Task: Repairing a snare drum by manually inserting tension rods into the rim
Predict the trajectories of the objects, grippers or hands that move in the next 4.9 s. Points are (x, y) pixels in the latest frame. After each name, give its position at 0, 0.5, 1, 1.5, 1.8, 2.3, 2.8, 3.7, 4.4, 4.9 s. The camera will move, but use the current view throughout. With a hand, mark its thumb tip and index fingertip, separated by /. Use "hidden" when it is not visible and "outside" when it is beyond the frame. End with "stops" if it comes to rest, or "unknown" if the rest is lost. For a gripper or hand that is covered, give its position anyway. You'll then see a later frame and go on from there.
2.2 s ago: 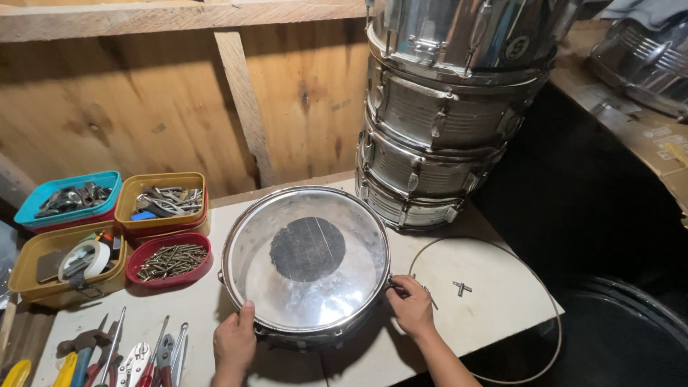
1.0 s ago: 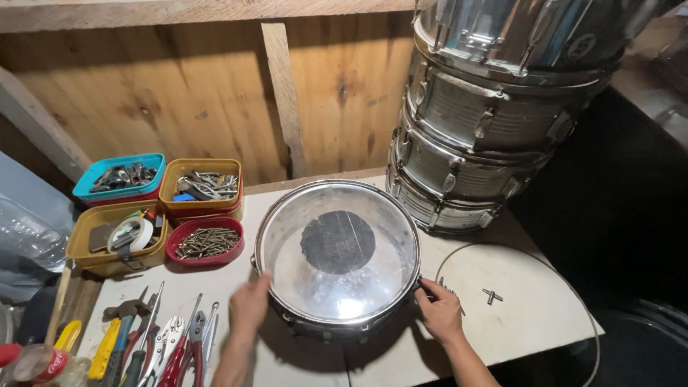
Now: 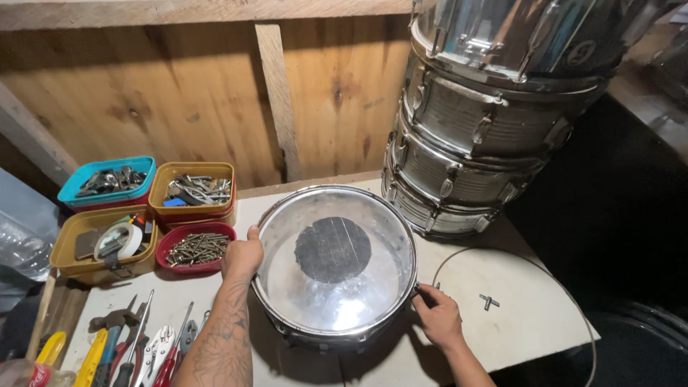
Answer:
left hand: (252, 225)/(242, 250) (247, 231)/(238, 254) (245, 235)/(238, 258) stops

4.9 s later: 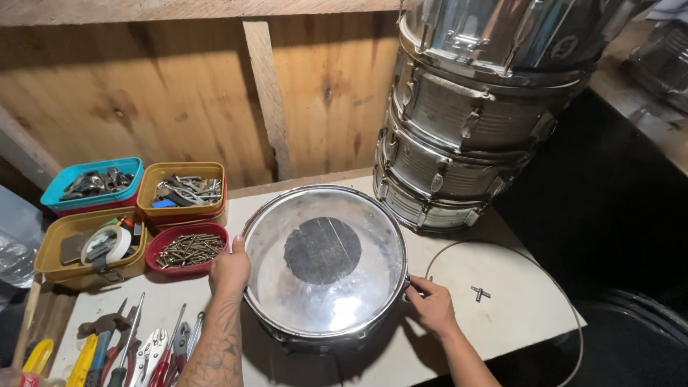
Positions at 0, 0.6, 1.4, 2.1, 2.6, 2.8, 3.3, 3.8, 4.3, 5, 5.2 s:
snare drum with black center dot: (325, 261) (325, 262) (324, 262) (323, 261) (306, 262) (308, 251) (314, 258) stops
metal tension rod: (409, 279) (403, 284) (407, 282) (433, 271) stops
metal tension rod: hidden hidden hidden hidden (447, 298) (452, 295) (457, 286) (409, 282) (413, 284) (399, 289) (399, 288)
left hand: (237, 236)/(229, 258) (236, 236)/(229, 255) (237, 236)/(228, 257) (237, 237)/(232, 262) (219, 254)/(206, 287) (222, 253)/(218, 283) (238, 284)/(249, 301) (242, 296)/(245, 310) stops
right hand: (407, 287)/(407, 279) (406, 288)/(408, 283) (407, 289)/(406, 275) (409, 306)/(413, 300) (446, 303)/(450, 298) (457, 303)/(457, 296) (457, 296)/(448, 291) (404, 287)/(402, 282) (409, 290)/(408, 281) (397, 296)/(397, 289) (398, 297)/(398, 289)

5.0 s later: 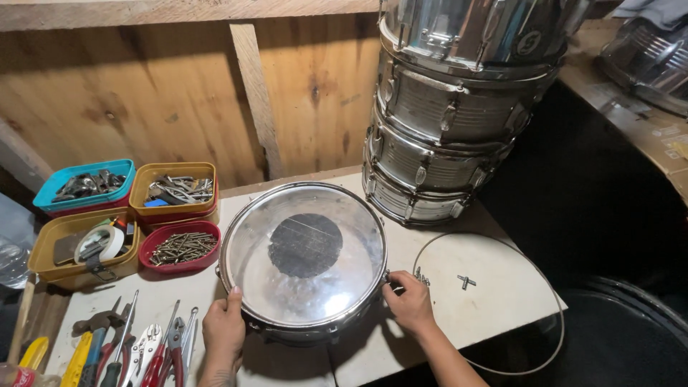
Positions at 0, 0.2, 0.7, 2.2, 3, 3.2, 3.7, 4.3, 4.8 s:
left hand: (235, 289)/(240, 308) (236, 289)/(240, 305) (235, 289)/(239, 308) (236, 289)/(238, 315) (237, 290)/(229, 296) (239, 294)/(234, 304) (225, 287)/(229, 290) (231, 274)/(231, 285) (226, 277)/(231, 282)
right hand: (385, 285)/(386, 279) (386, 286)/(387, 279) (387, 285)/(387, 278) (385, 288)/(386, 281) (387, 288)/(386, 274) (387, 288)/(387, 275) (393, 285)/(387, 279) (399, 254)/(394, 256) (381, 233)/(380, 239)

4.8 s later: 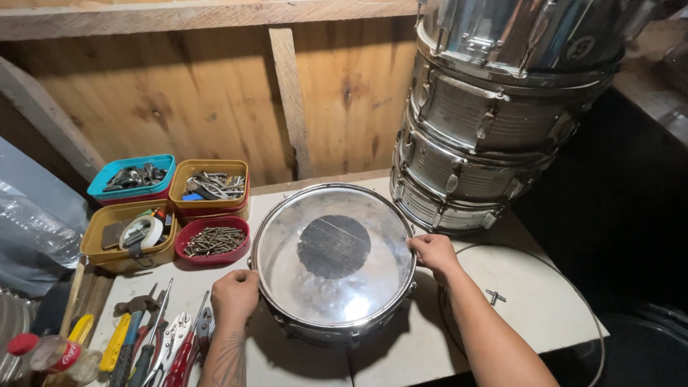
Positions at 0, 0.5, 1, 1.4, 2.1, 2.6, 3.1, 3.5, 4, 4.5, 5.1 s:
right hand: (407, 240)/(406, 246) (408, 241)/(406, 245) (405, 243)/(410, 243) (406, 243)/(410, 242) (410, 298)/(411, 287) (409, 299)/(411, 288) (410, 298)/(413, 297) (407, 300)/(411, 292) (409, 299)/(411, 290) stops

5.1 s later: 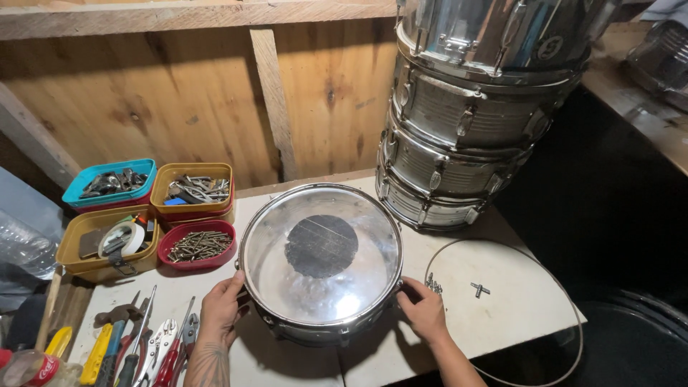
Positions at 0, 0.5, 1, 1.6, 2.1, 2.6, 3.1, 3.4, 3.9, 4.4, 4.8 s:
snare drum with black center dot: (320, 256) (321, 256) (320, 256) (307, 250) (302, 253) (318, 264) stops
metal tension rod: (400, 283) (401, 285) (401, 285) (414, 233) stops
metal tension rod: hidden hidden hidden hidden (442, 296) (446, 289) (449, 290) (440, 284) (416, 285) (423, 289) (405, 297)
left hand: (241, 271)/(246, 280) (240, 271)/(245, 280) (242, 272)/(243, 278) (246, 290)/(249, 298) (245, 300)/(246, 312) (281, 324)/(281, 341) (291, 331)/(288, 350) (291, 331)/(288, 345) (291, 331)/(289, 346) (291, 331)/(290, 342) (291, 330)/(288, 349)
right hand: (400, 294)/(400, 281) (400, 293)/(400, 288) (400, 292)/(400, 284) (389, 257)/(389, 254) (444, 295)/(449, 300) (447, 296)/(447, 295) (457, 300)/(457, 296) (446, 286)/(436, 282) (412, 290)/(410, 282) (420, 293)/(418, 283) (404, 308)/(404, 296)

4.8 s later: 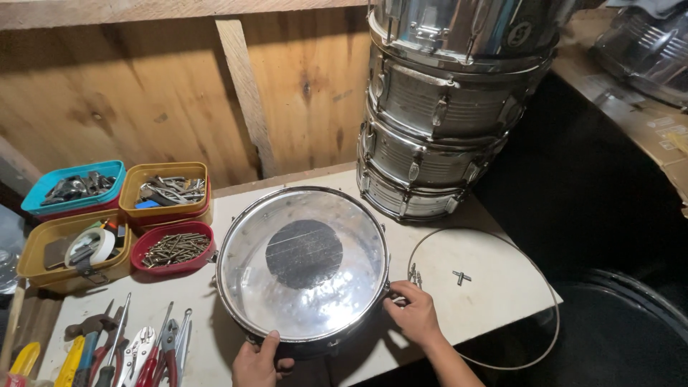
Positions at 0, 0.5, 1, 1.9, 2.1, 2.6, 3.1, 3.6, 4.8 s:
left hand: (274, 330)/(271, 349) (275, 330)/(274, 344) (275, 329)/(272, 346) (277, 332)/(278, 343) (277, 329)/(273, 348) (274, 330)/(274, 343) (275, 328)/(274, 342) (271, 331)/(275, 344) (214, 271)/(220, 283)

